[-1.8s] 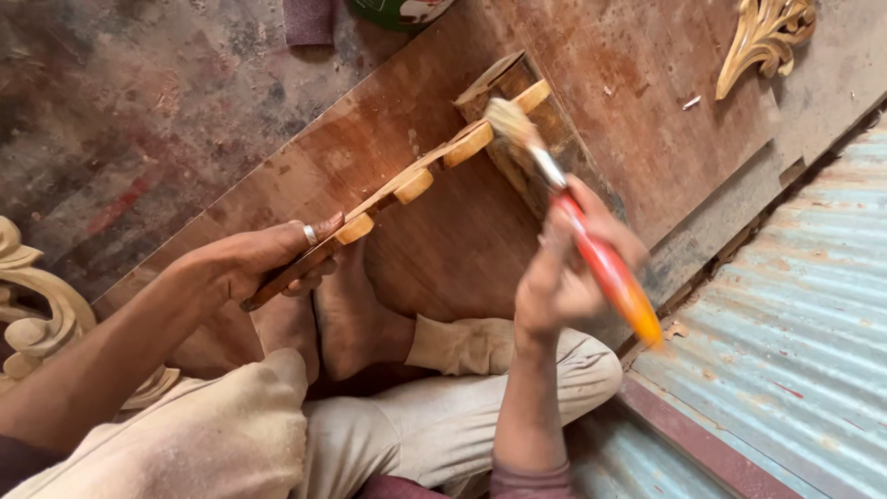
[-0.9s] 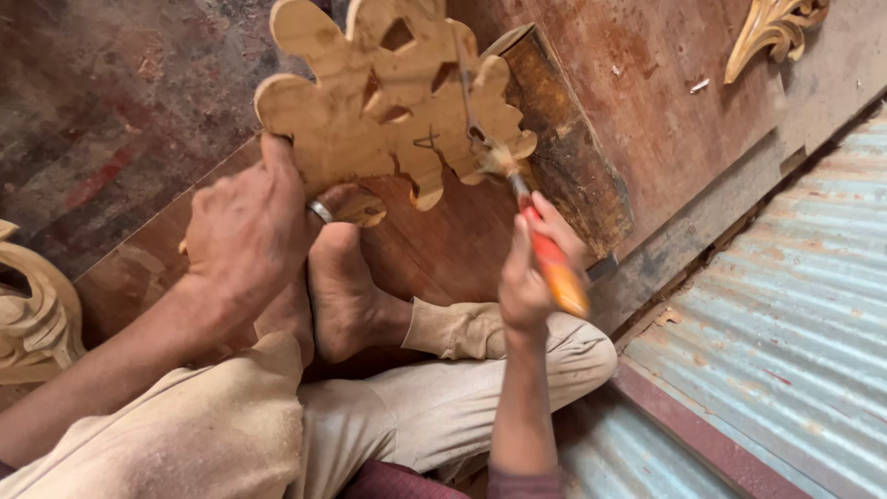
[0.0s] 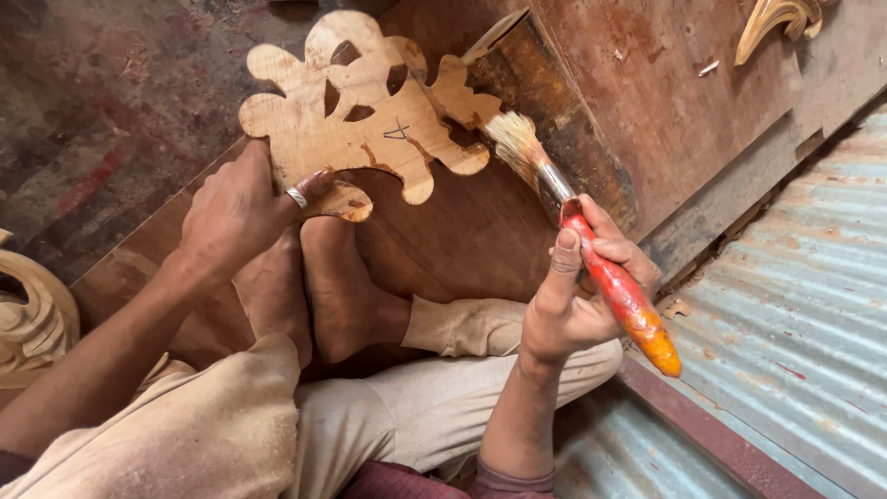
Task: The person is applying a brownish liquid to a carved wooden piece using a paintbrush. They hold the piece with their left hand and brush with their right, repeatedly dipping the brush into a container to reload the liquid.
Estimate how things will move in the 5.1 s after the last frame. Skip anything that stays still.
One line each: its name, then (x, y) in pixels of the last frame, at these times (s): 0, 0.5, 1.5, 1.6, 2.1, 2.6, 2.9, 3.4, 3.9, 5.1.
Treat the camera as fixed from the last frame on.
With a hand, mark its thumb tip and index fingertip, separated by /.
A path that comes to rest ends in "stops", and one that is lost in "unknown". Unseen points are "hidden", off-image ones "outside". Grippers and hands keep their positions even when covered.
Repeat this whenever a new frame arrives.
carved wooden ornament: (367, 122) (374, 117) (376, 134) (376, 131) (385, 120) (365, 139) stops
paintbrush with red and orange handle: (579, 233) (565, 162) (596, 221) (593, 225) (611, 265) (527, 218) (510, 203) (531, 220) (505, 202) (497, 189)
left hand: (326, 179)/(271, 170) (327, 196)/(265, 171) (335, 190)/(288, 184) (339, 193)/(289, 183) (317, 195)/(273, 151) (303, 174)/(292, 148) (295, 175)/(293, 147) (303, 167)/(286, 140) (302, 163)/(283, 137) (294, 171)/(287, 140)
right hand: (565, 230)/(599, 244) (556, 154)/(587, 155) (587, 216)/(615, 229) (590, 221)/(618, 235) (610, 261)/(635, 274) (508, 212)/(527, 215) (513, 207)/(524, 210) (527, 222)/(542, 225) (516, 209)/(533, 210) (503, 192)/(520, 201)

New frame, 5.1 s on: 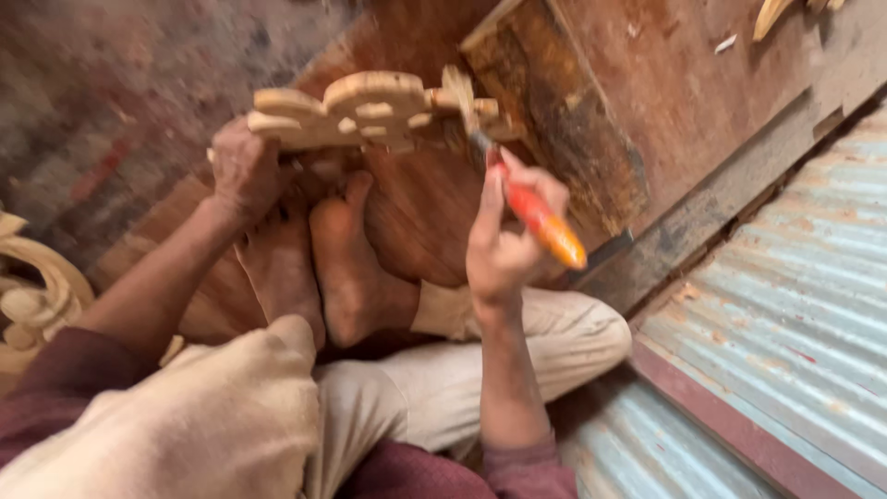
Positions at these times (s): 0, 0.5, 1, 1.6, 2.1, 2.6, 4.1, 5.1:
carved wooden ornament: (371, 122) (372, 139) (367, 143) (361, 113) (340, 104) (326, 89) (377, 69) (381, 70)
paintbrush with red and orange handle: (506, 169) (526, 214) (588, 212) (576, 188) (586, 210) (593, 210) (664, 290) (688, 284)
left hand: (305, 159)/(298, 127) (307, 161)/(301, 133) (299, 157)/(298, 133) (302, 142)/(290, 111) (320, 140)/(290, 124) (307, 131)/(275, 114) (311, 139)/(299, 162) (312, 125)/(271, 91)
right hand: (512, 172)/(529, 182) (520, 200)/(541, 205) (560, 191)/(579, 197) (576, 196)/(591, 200) (594, 206)/(603, 213) (594, 207)/(590, 210) (659, 283)/(671, 293) (684, 281)/(691, 294)

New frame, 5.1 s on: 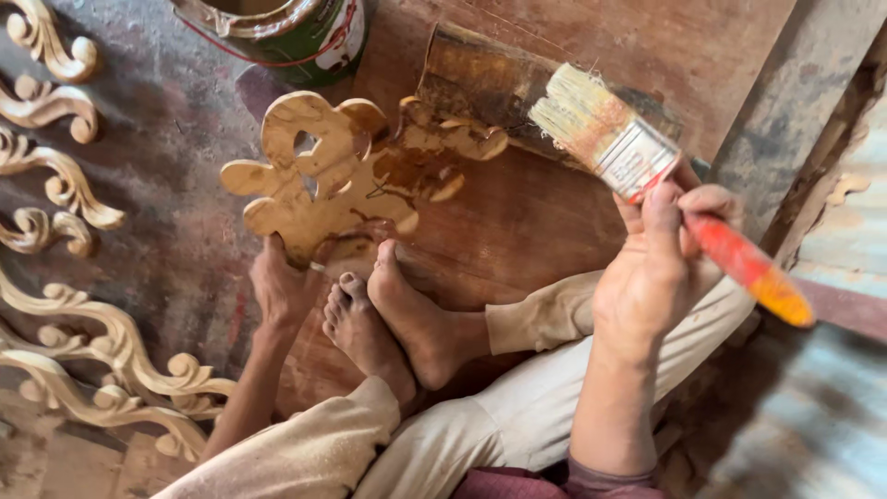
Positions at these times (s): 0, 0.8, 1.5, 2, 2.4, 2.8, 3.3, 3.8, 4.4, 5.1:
carved wooden ornament: (353, 177) (388, 167) (367, 177) (382, 161) (369, 167) (379, 168) (395, 167) stops
paintbrush with red and orange handle: (672, 194) (457, 237) (515, 166) (477, 226) (488, 218) (438, 247) (489, 212) (473, 225) (477, 235) (563, 163)
left hand: (329, 246)/(295, 241) (344, 221)/(332, 199) (344, 214)/(336, 209) (349, 208)/(333, 199) (348, 208)/(337, 204) (355, 212)/(340, 208) (356, 215)/(337, 206) (359, 221)/(346, 209) (359, 214)/(343, 200) (366, 215)/(346, 205)
right hand: (662, 194)/(688, 202) (421, 236)/(426, 245) (495, 179)/(510, 177) (484, 241)/(495, 241) (468, 218)/(470, 216) (443, 256)/(447, 259) (470, 211)/(484, 211) (467, 235)/(477, 233) (462, 231)/(457, 235) (554, 162)/(572, 165)

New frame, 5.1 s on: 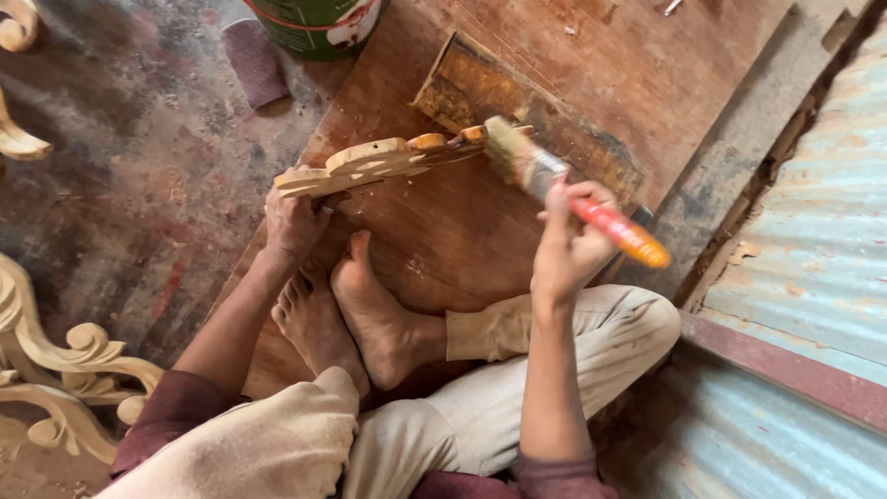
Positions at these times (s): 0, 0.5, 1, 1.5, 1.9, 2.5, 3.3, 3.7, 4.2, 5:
paintbrush with red and orange handle: (571, 194) (607, 170) (600, 161) outside outside outside outside (583, 83) (423, 265) (327, 285)
left hand: (344, 196)/(325, 181) (342, 197)/(326, 178) (341, 191)/(323, 174) (341, 203)/(332, 182) (338, 204)/(331, 176) (342, 203)/(334, 177) (349, 204)/(336, 177) (347, 203)/(331, 177) (350, 200)/(337, 178) (356, 200)/(343, 174)
right hand: (564, 192)/(578, 198) (598, 165)/(613, 167) (589, 157)/(600, 163) outside outside outside outside (619, 89)/(620, 89) (411, 273)/(416, 286) (326, 315)/(325, 319)

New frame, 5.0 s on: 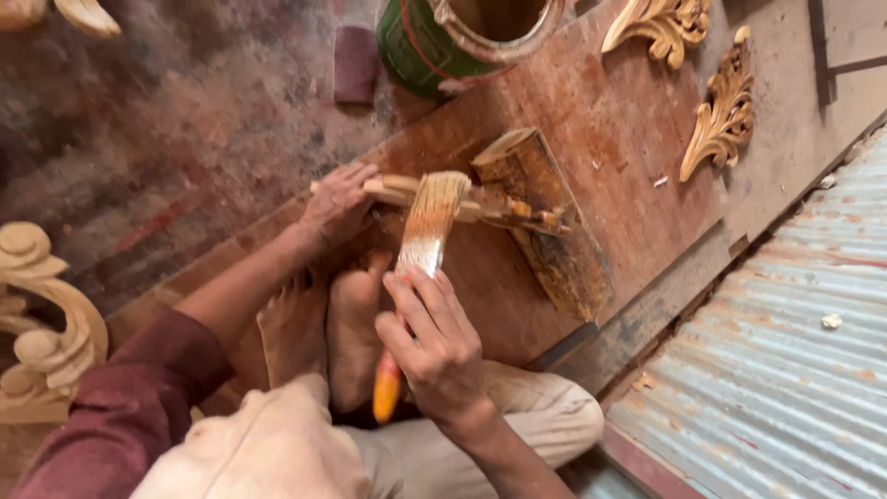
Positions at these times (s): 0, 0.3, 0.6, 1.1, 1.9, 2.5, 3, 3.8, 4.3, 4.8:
carved wooden ornament: (443, 202) (443, 206) (439, 202) (445, 206) (442, 213) (441, 202) (449, 200) (451, 237) (459, 219) (403, 232)
paintbrush with red and orange handle: (410, 291) (398, 309) (439, 335) (437, 328) (429, 320) (470, 308) (467, 282) (582, 389) (553, 391) (521, 358)
left hand: (380, 211)/(384, 183) (382, 212)/(386, 184) (379, 214)/(382, 184) (376, 211)/(385, 184) (383, 214)/(389, 188) (379, 211)/(383, 191) (377, 217)/(380, 187) (398, 189)/(409, 181) (454, 161)/(491, 152) (339, 156)/(383, 138)
right hand: (395, 317)/(396, 321) (383, 333)/(387, 338) (410, 337)/(411, 350) (414, 317)/(422, 338) (404, 304)/(412, 322) (455, 299)/(463, 314) (466, 294)/(475, 304) (579, 394)/(603, 403) (550, 403)/(571, 417) (508, 357)/(529, 370)

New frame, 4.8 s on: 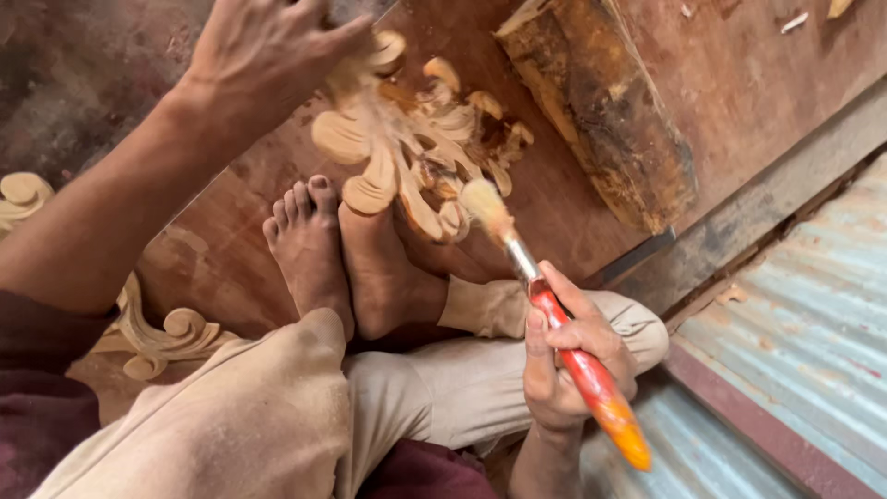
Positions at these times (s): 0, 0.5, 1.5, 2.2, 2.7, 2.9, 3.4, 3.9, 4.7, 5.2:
carved wooden ornament: (409, 139) (407, 145) (414, 144) (466, 141) (536, 126) (505, 81) (466, 58) (484, 71) (473, 54) (461, 46)
paintbrush with red and orange handle: (549, 308) (553, 285) (539, 263) (528, 273) (578, 286) (545, 245) (496, 173) (507, 165) (538, 173) (545, 131)
left hand: (309, 40)/(363, 4) (311, 100)/(347, 73) (324, 130)/(343, 39) (387, 160)/(392, 111) (446, 118)/(436, 95) (368, 48)/(387, 14) (307, 69)/(330, 34) (331, 93)/(338, 62) (314, 74)/(335, 36) (326, 72)/(336, 35)
right hand: (532, 306)/(558, 325) (518, 282)/(545, 287) (516, 259)/(540, 268) (503, 247)/(527, 258) (567, 278)/(589, 292) (534, 242)/(553, 251) (480, 161)/(491, 166) (488, 152)/(501, 159) (510, 153)/(521, 161) (545, 148)/(556, 145)

